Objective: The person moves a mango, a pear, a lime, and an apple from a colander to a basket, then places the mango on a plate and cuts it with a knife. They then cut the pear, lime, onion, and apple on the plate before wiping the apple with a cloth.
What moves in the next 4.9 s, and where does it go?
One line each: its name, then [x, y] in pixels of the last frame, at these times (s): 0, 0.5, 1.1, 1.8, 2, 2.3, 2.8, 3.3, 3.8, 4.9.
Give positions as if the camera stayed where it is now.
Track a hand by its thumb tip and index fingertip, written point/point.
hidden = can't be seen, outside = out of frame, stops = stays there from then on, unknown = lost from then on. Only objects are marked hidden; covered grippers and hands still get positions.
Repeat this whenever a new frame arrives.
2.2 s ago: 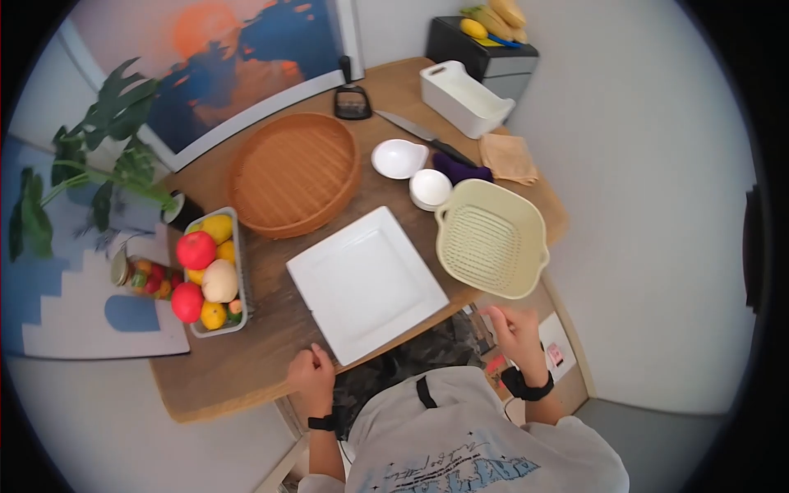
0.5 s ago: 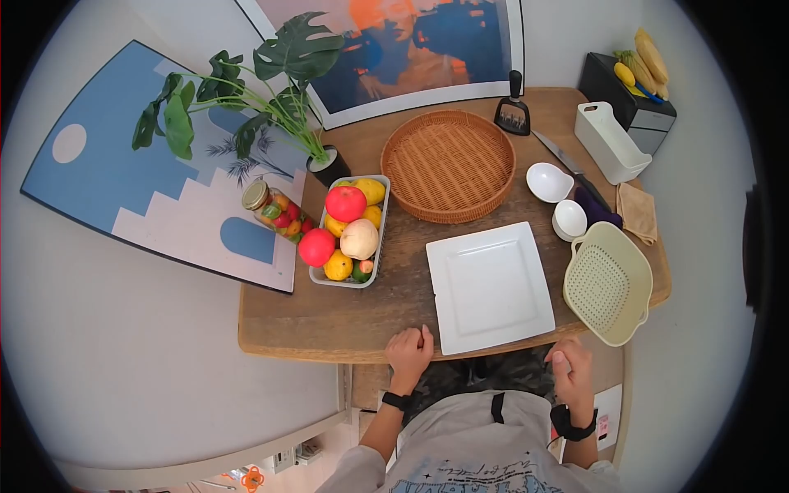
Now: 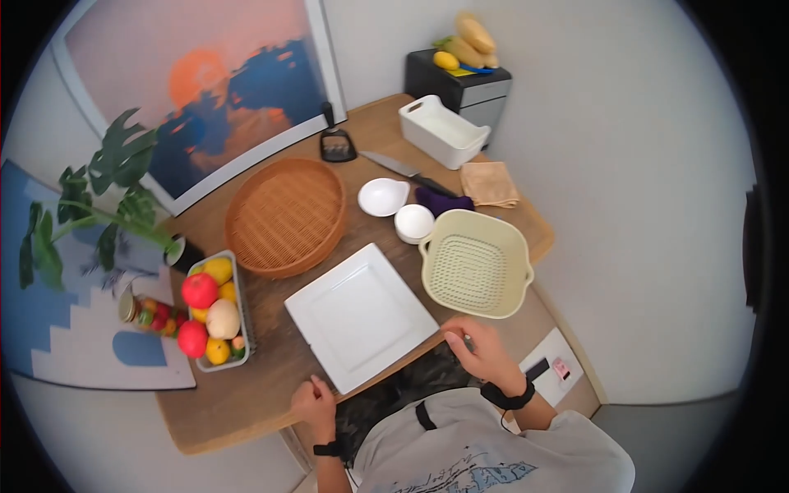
red apple: [192, 339] [192, 339] [192, 339] [195, 338] [195, 336] [191, 352] [344, 348] [350, 350] stops
left hand: [315, 378]/[319, 395] [314, 378]/[317, 394] [313, 377]/[318, 394] [204, 342]/[176, 329] [206, 340]/[178, 328] [211, 354]/[177, 348] [359, 359]/[333, 339] [364, 362]/[333, 341] [367, 364]/[326, 344] [365, 364]/[332, 344]
right hand: [449, 335]/[448, 329] [500, 266]/[494, 261] [486, 233]/[486, 231] [433, 363]/[432, 358] [441, 369]/[439, 364] [450, 370]/[448, 367] [417, 375]/[416, 370] [378, 372]/[372, 360] [351, 375]/[343, 339] [348, 374]/[344, 336]

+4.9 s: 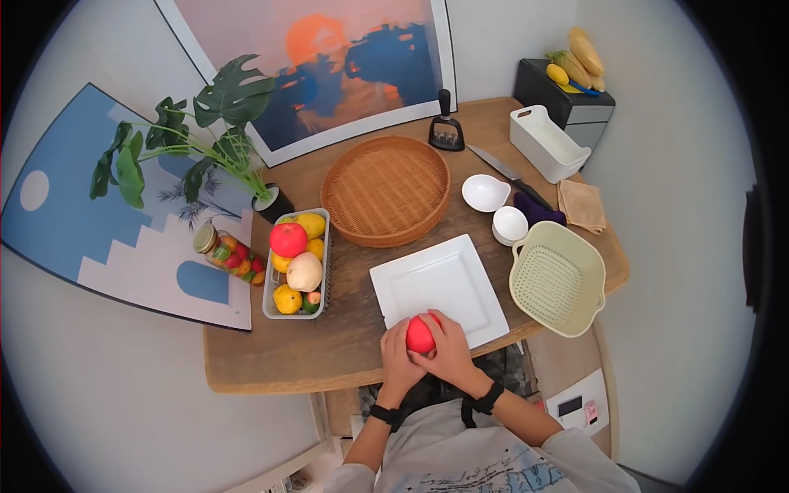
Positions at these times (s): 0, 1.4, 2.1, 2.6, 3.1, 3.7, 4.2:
red apple: [422, 334] [266, 286] stops
gray rectangular basket of fruit: [297, 264] [297, 264] [297, 264] [297, 264] [297, 264] [297, 265] [304, 303]
left hand: [432, 348]/[409, 321] [271, 292]/[247, 284] [269, 340]/[271, 338] [281, 325]/[294, 327] [273, 314]/[288, 318] [275, 309]/[286, 317] [299, 355]/[310, 360]
right hand: [414, 354]/[423, 315] [422, 346]/[425, 327] [436, 340]/[436, 329] [558, 351]/[548, 343] [579, 320]/[567, 333] [578, 329]/[570, 342] [548, 346]/[534, 358]

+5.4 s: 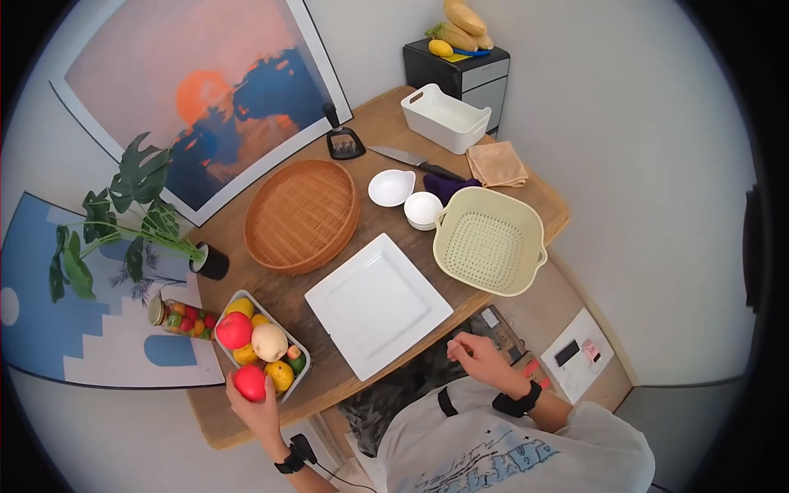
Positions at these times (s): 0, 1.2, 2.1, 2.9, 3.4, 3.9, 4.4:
red apple: [251, 382] [384, 365] [381, 377] [392, 381] [391, 393] [376, 401] [385, 386]
tan cloth: [497, 164] [497, 164] [497, 164] [498, 163] [511, 148] [372, 308] [375, 333]
left hand: [266, 382]/[229, 372] [404, 374]/[367, 346] [403, 383]/[370, 362] [412, 387]/[377, 366] [412, 399]/[378, 376] [396, 409]/[361, 386] [405, 395]/[368, 369]
right hand: [451, 345]/[453, 353] [450, 340]/[444, 312] [521, 176]/[527, 183] [519, 167]/[523, 174] [526, 126]/[523, 129] [406, 271]/[402, 268] [428, 373]/[422, 345]

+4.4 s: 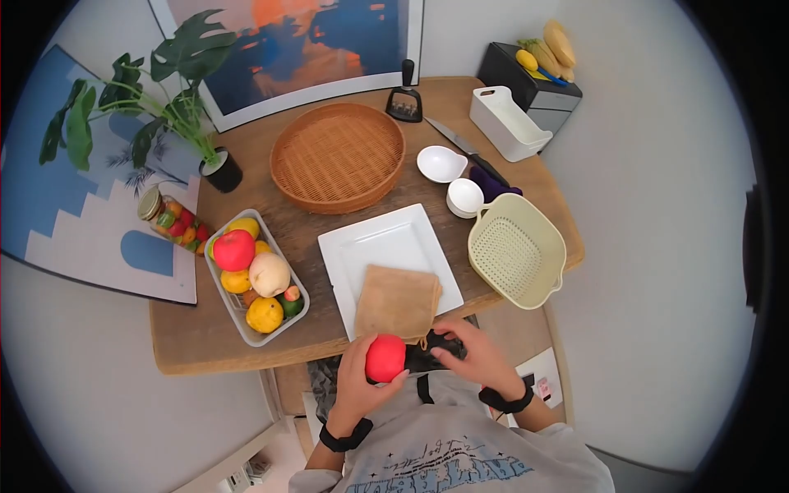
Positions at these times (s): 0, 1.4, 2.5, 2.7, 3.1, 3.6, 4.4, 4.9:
red apple: [385, 357] [419, 306] [412, 298] [410, 303] [408, 296] [405, 296] [408, 290] [410, 290]
left hand: [403, 373]/[375, 335] [423, 331]/[413, 296] [413, 330]/[397, 296] [411, 334]/[393, 299] [408, 333]/[388, 302] [404, 330]/[384, 295] [391, 322]/[370, 293] [391, 320]/[370, 294]
right hand: [434, 356]/[437, 326] [422, 311]/[430, 285] [405, 320]/[420, 282] [404, 323]/[415, 286] [404, 317]/[413, 279] [400, 314]/[408, 277] [400, 306]/[409, 270] [402, 310]/[407, 277]

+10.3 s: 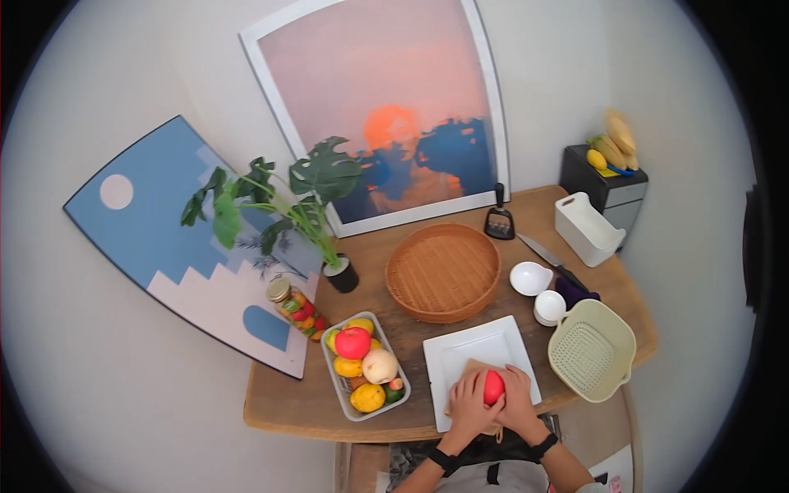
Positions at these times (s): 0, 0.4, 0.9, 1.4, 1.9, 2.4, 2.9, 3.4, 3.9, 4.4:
red apple: [492, 387] [491, 385] [494, 386] [487, 386] [485, 384] [481, 383] [478, 384] [476, 379] [474, 385] [482, 386]
left hand: [502, 396]/[486, 370] [501, 393]/[485, 367] [504, 393]/[492, 371] [486, 389]/[479, 370] [495, 395]/[481, 368] [490, 388]/[474, 368] [489, 387]/[474, 370] [489, 385]/[473, 362] [487, 393]/[466, 367] [485, 388]/[470, 369]

